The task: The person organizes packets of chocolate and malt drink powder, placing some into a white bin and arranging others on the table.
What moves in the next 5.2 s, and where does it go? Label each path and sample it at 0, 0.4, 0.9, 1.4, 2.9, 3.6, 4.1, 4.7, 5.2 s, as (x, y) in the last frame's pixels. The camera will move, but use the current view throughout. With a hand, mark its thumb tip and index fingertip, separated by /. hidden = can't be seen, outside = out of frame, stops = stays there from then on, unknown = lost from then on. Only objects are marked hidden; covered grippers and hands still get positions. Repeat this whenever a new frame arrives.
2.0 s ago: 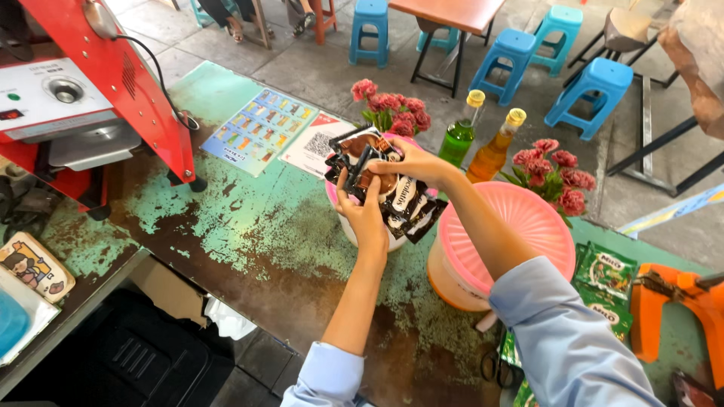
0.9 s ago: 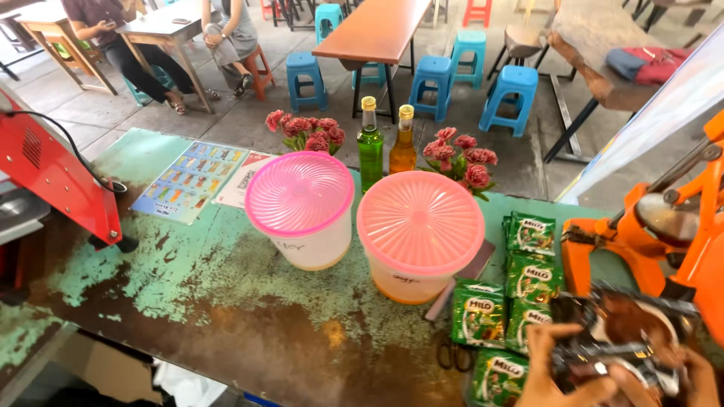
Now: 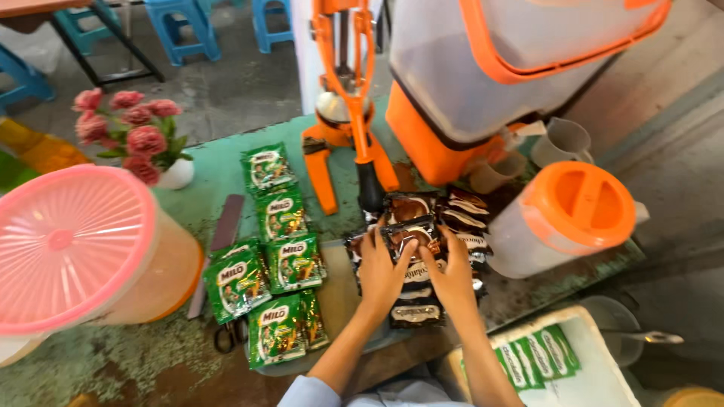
bunch of dark brown Chocolatos sachets: (412, 251) (432, 246) (431, 239) (426, 236) (414, 238) (408, 244) stops
dark brown Chocolatos sachet: (416, 305) (416, 305) (416, 305) (416, 305) (416, 305) (416, 305) (411, 310) (464, 364) (515, 395)
left hand: (414, 245)/(379, 224) (434, 245)/(408, 211) (431, 236)/(425, 204) (412, 245)/(390, 207) (389, 267)/(376, 235) (393, 302)/(395, 277) (406, 340)/(407, 312) (428, 344)/(436, 328) (487, 356)/(492, 350)
right hand: (426, 253)/(443, 231) (453, 238)/(466, 226) (438, 251)/(455, 222) (425, 237)/(432, 214) (396, 264)/(400, 233) (422, 296)/(424, 274) (423, 331)/(433, 323) (494, 354)/(494, 348) (550, 396)/(550, 398)

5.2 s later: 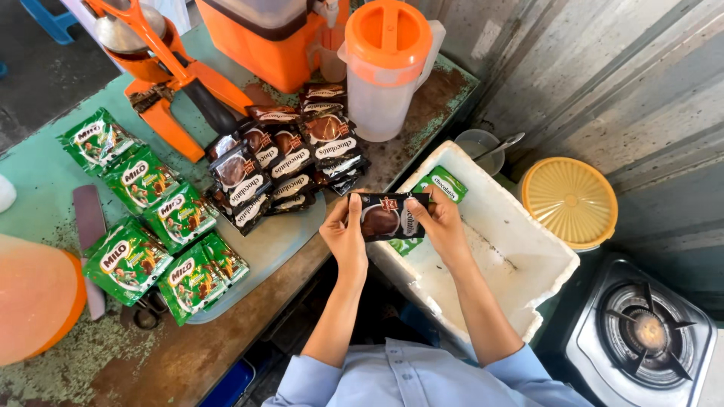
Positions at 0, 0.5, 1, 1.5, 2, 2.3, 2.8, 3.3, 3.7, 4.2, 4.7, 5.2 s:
dark brown Chocolatos sachet: (391, 216) (402, 204) (396, 185) (501, 207) (485, 217) (476, 213) (482, 213) (478, 214) (473, 213) (473, 213) hidden hidden
dark brown Chocolatos sachet: (329, 136) (329, 136) (329, 136) (329, 136) (329, 136) (329, 136) (329, 136) (329, 136) (329, 136) (352, 147) (432, 210) (467, 216)
left hand: (356, 196)/(362, 192) (375, 190)/(375, 188) (366, 191)/(366, 184) (426, 196)/(434, 201) (463, 248)/(468, 247) (457, 219)/(457, 225) (471, 216)/(471, 210) (463, 211)/(473, 210) (317, 173)/(334, 172) (317, 188)/(331, 183) (401, 193)/(414, 199) (436, 188)/(453, 191)
right hand: (412, 202)/(415, 204) (421, 180)/(421, 183) (395, 201)/(393, 192) (497, 218)/(499, 218) (483, 224)/(486, 227) (479, 220)/(478, 220) (485, 220)/(484, 223) (482, 224)/(481, 228) (355, 151)/(365, 146) (382, 145)/(384, 149) (454, 175)/(461, 175) (496, 189)/(499, 190)

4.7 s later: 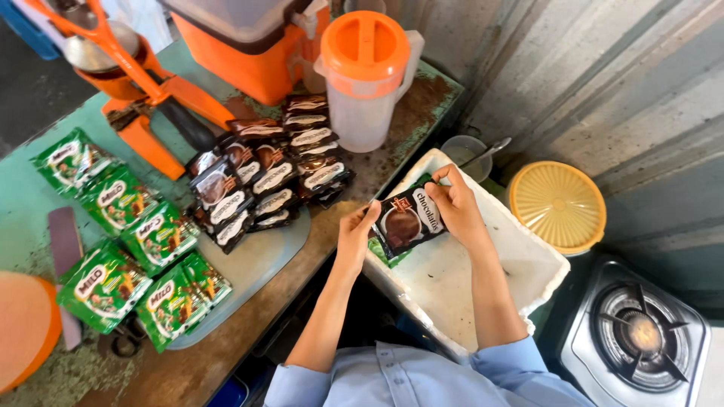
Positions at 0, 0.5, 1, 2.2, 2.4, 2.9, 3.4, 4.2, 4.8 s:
dark brown Chocolatos sachet: (408, 220) (442, 225) (458, 232) (455, 225) (457, 225) (460, 226) (442, 226) stops
dark brown Chocolatos sachet: (322, 174) (322, 174) (322, 174) (322, 174) (322, 174) (322, 174) (322, 174) (338, 187) (303, 187)
left hand: (376, 205)/(390, 209) (410, 198)/(427, 200) (435, 213)/(441, 213) (420, 232)/(432, 230) (420, 234)/(432, 232) (423, 237)/(435, 236) (281, 196)/(289, 185) (294, 188)/(296, 176) (275, 185)/(274, 177)
right hand: (426, 185)/(433, 185) (470, 197)/(473, 198) (481, 201)/(486, 203) (452, 238)/(456, 241) (455, 236)/(459, 240) (459, 234)/(473, 241) (351, 179)/(354, 170) (353, 172)/(342, 160) (297, 168)/(297, 167)

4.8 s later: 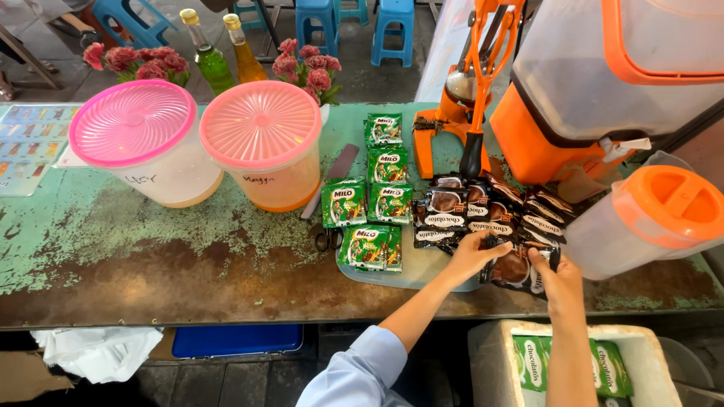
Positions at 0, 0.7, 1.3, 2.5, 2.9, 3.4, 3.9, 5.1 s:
dark brown Chocolatos sachet: (519, 268) (500, 261) (496, 263) (488, 245) (493, 257) (574, 318) outside outside
left hand: (509, 249)/(508, 243) (483, 229)/(484, 235) (481, 234)/(483, 239) (483, 255)/(477, 247) (481, 270)/(474, 267) (560, 319)/(564, 312) (611, 390)/(623, 394) outside
right hand: (534, 252)/(531, 250) (536, 246)/(516, 252) (535, 248)/(517, 244) (512, 260)/(506, 254) (524, 270)/(518, 268) (579, 332)/(574, 322) outside outside

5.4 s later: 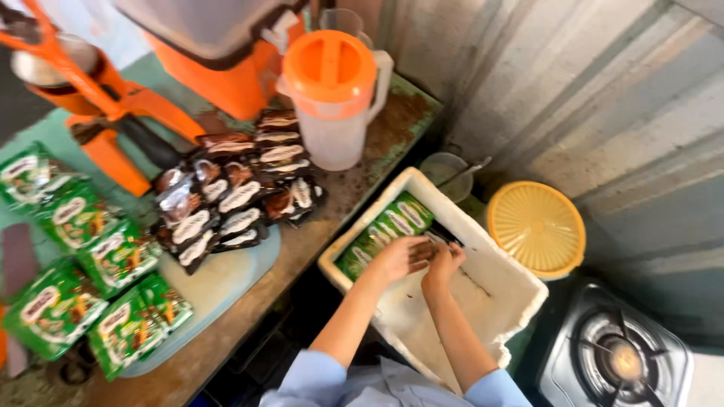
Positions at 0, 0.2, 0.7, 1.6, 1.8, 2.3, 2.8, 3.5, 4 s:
dark brown Chocolatos sachet: (292, 199) (292, 199) (292, 199) (267, 232) (252, 244) (233, 253) (218, 264) (215, 270) (212, 262)
left hand: (418, 234)/(427, 236) (313, 223)/(330, 213) (249, 253)/(273, 242) (242, 240)/(246, 235) (221, 242)/(228, 237) (193, 243)/(200, 243) (204, 236)/(203, 241) (204, 236)/(203, 240) (181, 236)/(193, 241)
right hand: (441, 242)/(450, 242) (367, 216)/(368, 209) (311, 198)/(313, 202) (298, 219)/(293, 212) (268, 214)/(266, 220) (267, 215)/(268, 226) (219, 237)/(219, 227) (245, 246)/(248, 238) (267, 250)/(274, 250)

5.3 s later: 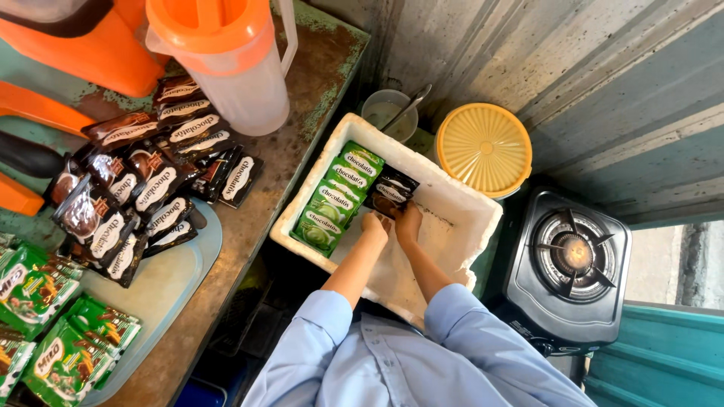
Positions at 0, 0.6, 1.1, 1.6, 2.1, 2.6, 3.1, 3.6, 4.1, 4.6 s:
dark brown Chocolatos sachet: (390, 193) (395, 197) (371, 212) (371, 212) (371, 212) hidden hidden hidden hidden hidden
dark brown Chocolatos sachet: (232, 179) (232, 179) (232, 179) (257, 187) (324, 212) (372, 209) (391, 191) (389, 199) stops
left hand: (371, 210)/(374, 204) (384, 200)/(390, 198) (213, 207)/(230, 195) (217, 214)/(232, 209) (300, 197)/(307, 198) (345, 192)/(353, 192) (341, 192)/(349, 184) (361, 217)/(364, 201) (356, 205)/(367, 195) (99, 272)/(59, 258)
right hand: (393, 210)/(398, 205) (405, 210)/(414, 208) (270, 173)/(267, 163) (273, 175)/(271, 178) (325, 191)/(326, 188) (382, 185)/(375, 184) (395, 203)/(396, 202) (393, 212)/(400, 215) (399, 207)/(407, 212) (126, 237)/(137, 235)

